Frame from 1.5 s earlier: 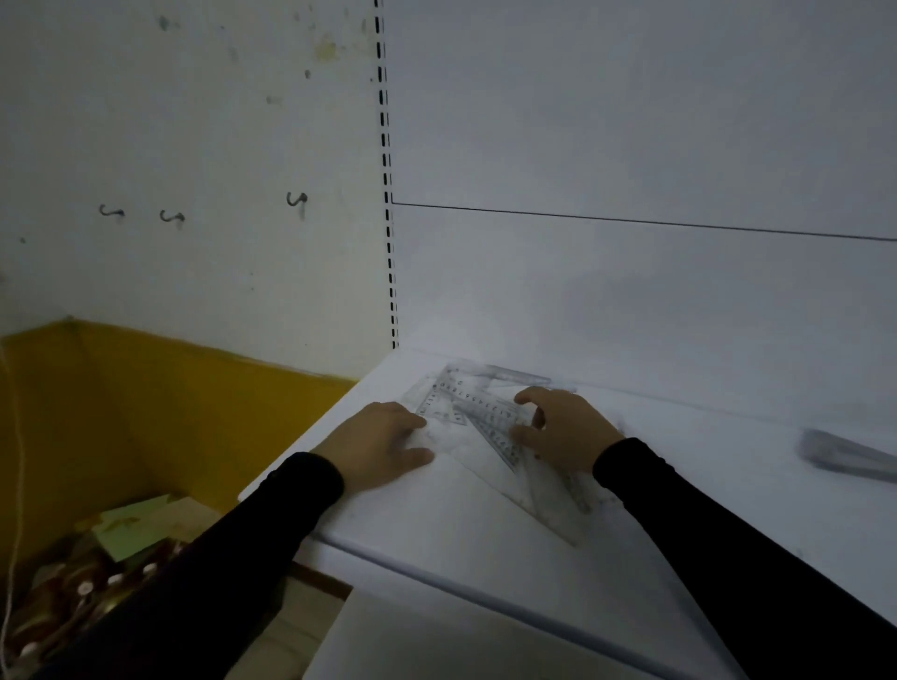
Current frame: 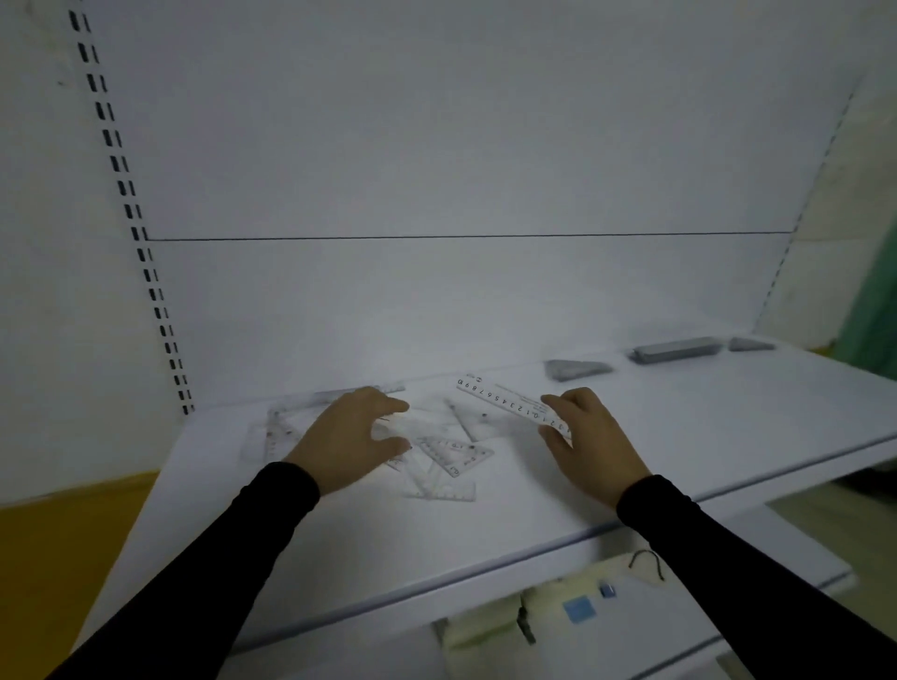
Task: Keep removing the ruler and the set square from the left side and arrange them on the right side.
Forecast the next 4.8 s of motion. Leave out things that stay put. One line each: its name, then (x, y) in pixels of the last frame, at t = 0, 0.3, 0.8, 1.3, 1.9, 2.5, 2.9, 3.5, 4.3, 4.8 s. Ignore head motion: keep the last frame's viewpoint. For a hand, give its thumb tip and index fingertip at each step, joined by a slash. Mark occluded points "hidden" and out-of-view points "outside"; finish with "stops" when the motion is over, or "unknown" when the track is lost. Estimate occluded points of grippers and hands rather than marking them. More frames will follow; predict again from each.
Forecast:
clear ruler with black markings: (513, 402) (609, 402) (690, 396) (680, 360) (660, 344) (645, 350) (655, 349) (670, 347) stops
long clear set square: (399, 428) (506, 414) (595, 386) (576, 359) (571, 364) stops
plain clear ruler: hidden hidden hidden hidden hidden hidden hidden hidden (461, 501) (318, 509)
left hand: (410, 441)/(408, 404) (521, 421)/(518, 390) (616, 392)/(602, 364) (593, 356)/(579, 339) (628, 353)/(608, 337) (726, 379)/(649, 374) (695, 384)/(651, 369) (704, 389)/(644, 378) (563, 605)/(408, 574) (355, 509)/(257, 490)
right hand: (545, 430)/(543, 401) (657, 426)/(651, 398) (748, 412)/(737, 387) (724, 370)/(714, 351) (702, 343)/(687, 330) (691, 342)/(681, 344) (699, 342)/(681, 332) (727, 373)/(674, 348) (552, 491)/(503, 429) (380, 446)/(364, 394)

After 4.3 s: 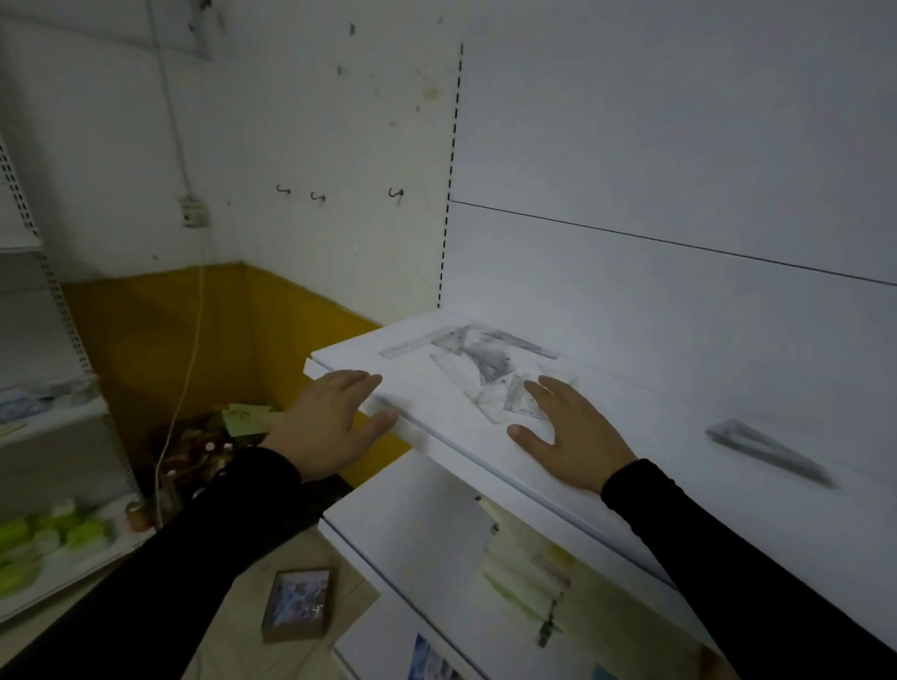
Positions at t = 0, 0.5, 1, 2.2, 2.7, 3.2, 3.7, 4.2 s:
plain clear ruler: (409, 345) (407, 350) (405, 353) (424, 309) (439, 304) (484, 331) (572, 394) (870, 543)
small clear set square: hidden hidden hidden (465, 319) (468, 315) (518, 368) (657, 468) outside
left hand: (398, 413)/(382, 370) (408, 351)/(399, 331) (437, 335)/(436, 330) (410, 311)/(416, 300) (426, 306)/(436, 292) (470, 333)/(486, 320) (556, 392)/(577, 374) (815, 530)/(842, 502)
right hand: (510, 427)/(526, 378) (472, 356)/(498, 329) (473, 351)/(486, 352) (471, 335)/(490, 310) (475, 336)/(499, 305) (521, 380)/(567, 360) (661, 483)/(725, 464) outside

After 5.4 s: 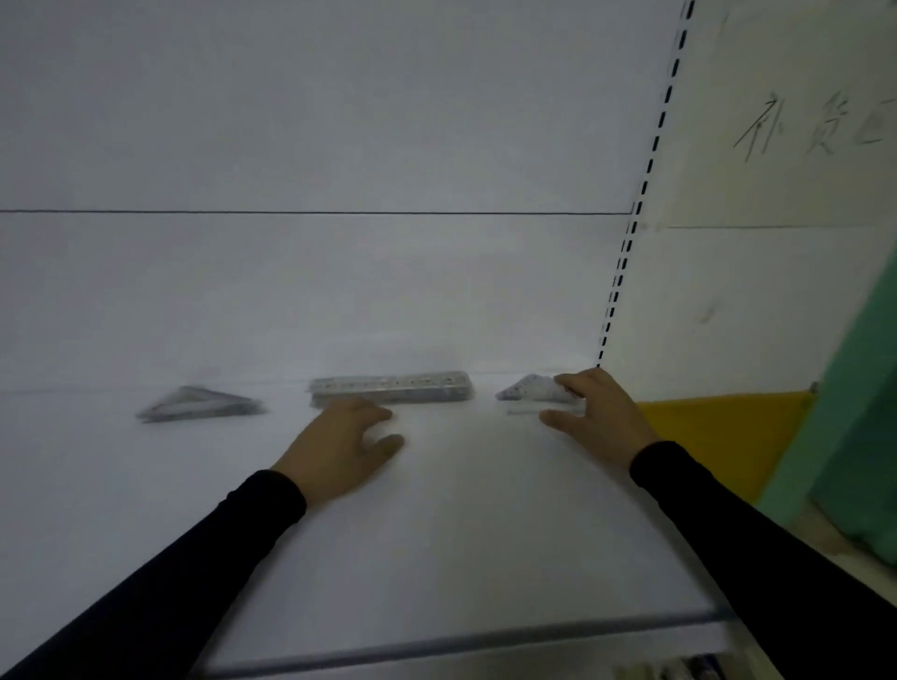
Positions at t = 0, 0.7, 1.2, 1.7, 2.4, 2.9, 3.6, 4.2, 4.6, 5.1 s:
left hand: (407, 438)/(391, 414) (428, 477)/(391, 429) (304, 487)/(273, 438) outside outside outside outside outside outside outside
right hand: (543, 416)/(555, 383) (538, 393)/(545, 365) (418, 436)/(417, 390) outside/(42, 474) outside outside outside outside outside outside

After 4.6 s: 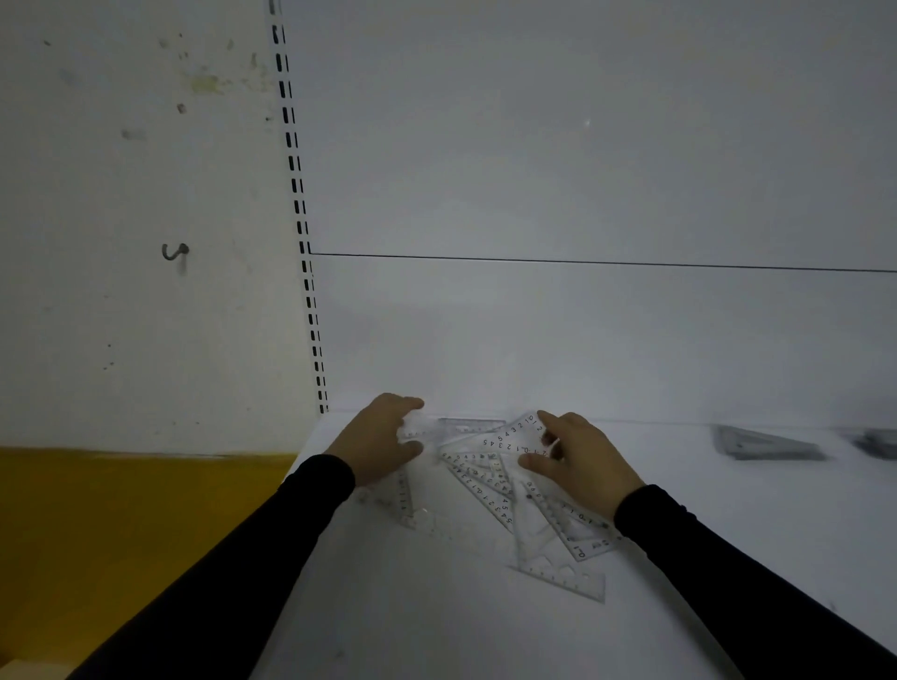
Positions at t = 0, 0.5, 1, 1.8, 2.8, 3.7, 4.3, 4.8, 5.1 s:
set square with black markings: (523, 439) (612, 479) outside outside outside outside outside hidden hidden
small clear set square: (425, 429) (497, 447) (711, 504) outside outside outside outside stops
left hand: (423, 440)/(422, 397) (494, 464)/(495, 408) (762, 538)/(745, 467) outside outside outside outside outside outside/(688, 651)
right hand: (519, 453)/(532, 425) (612, 502)/(629, 452) outside outside outside outside outside outside (881, 624)/(787, 533)

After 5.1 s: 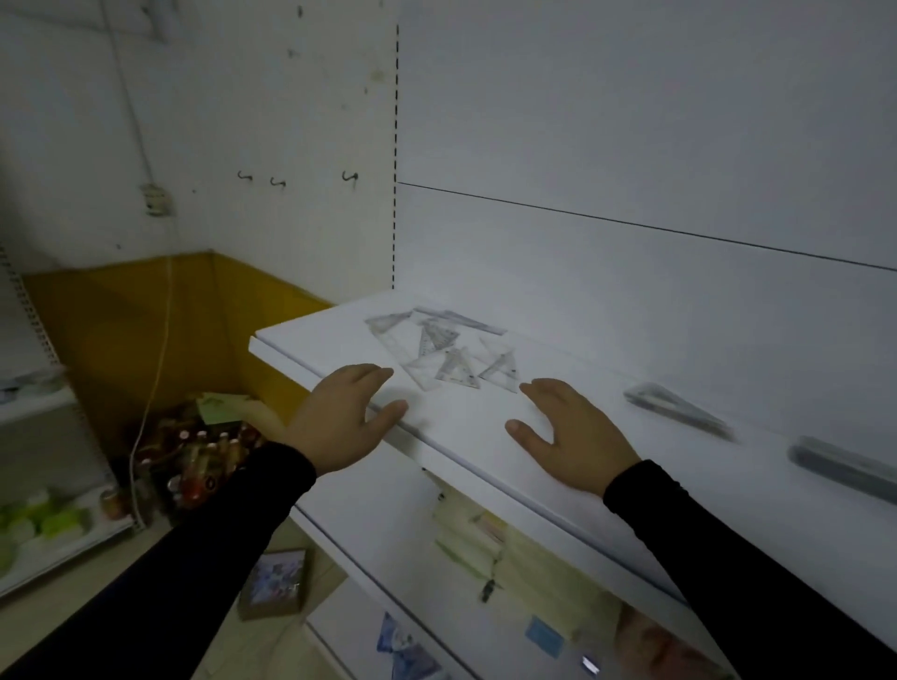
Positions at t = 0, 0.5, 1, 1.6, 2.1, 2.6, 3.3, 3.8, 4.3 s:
set square with black markings: (437, 336) (437, 336) (422, 327) (426, 326) (429, 322) (430, 318) (477, 324) (636, 408) outside
small clear set square: hidden hidden hidden (373, 310) (385, 310) (387, 309) (413, 309) (538, 370) (870, 548)
left hand: (407, 400)/(391, 366) (376, 335)/(366, 319) (389, 324)/(379, 320) (371, 322)/(378, 302) (372, 320)/(393, 294) (381, 322)/(385, 307) (407, 318)/(417, 296) (526, 379)/(544, 348) (843, 553)/(860, 495)
right hand: (511, 421)/(521, 381) (432, 327)/(453, 325) (419, 327)/(437, 337) (423, 327)/(440, 308) (424, 329)/(444, 305) (427, 323)/(450, 298) (474, 339)/(501, 319) (630, 433)/(682, 405) outside

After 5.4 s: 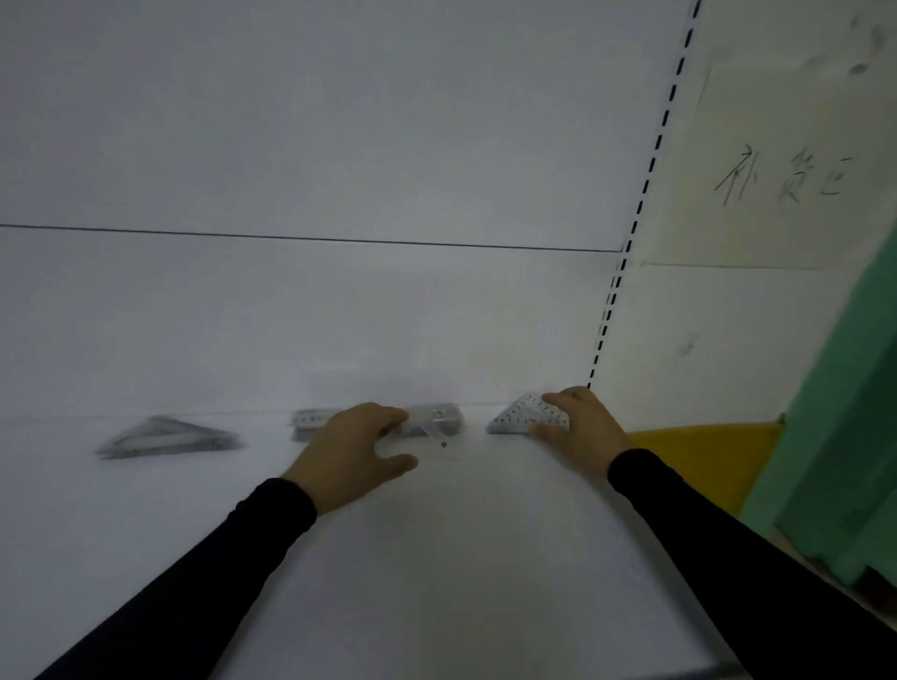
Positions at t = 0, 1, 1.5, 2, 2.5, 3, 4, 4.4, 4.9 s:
small clear set square: (423, 439) (535, 416) (541, 422) (541, 422) hidden hidden hidden hidden hidden
left hand: (420, 452)/(410, 406) (538, 422)/(513, 400) (493, 446)/(458, 409) (220, 530)/(187, 481) outside outside outside outside outside
right hand: (530, 425)/(544, 396) (584, 496)/(601, 443) (582, 468)/(599, 419) (411, 477)/(410, 420) outside outside outside outside outside

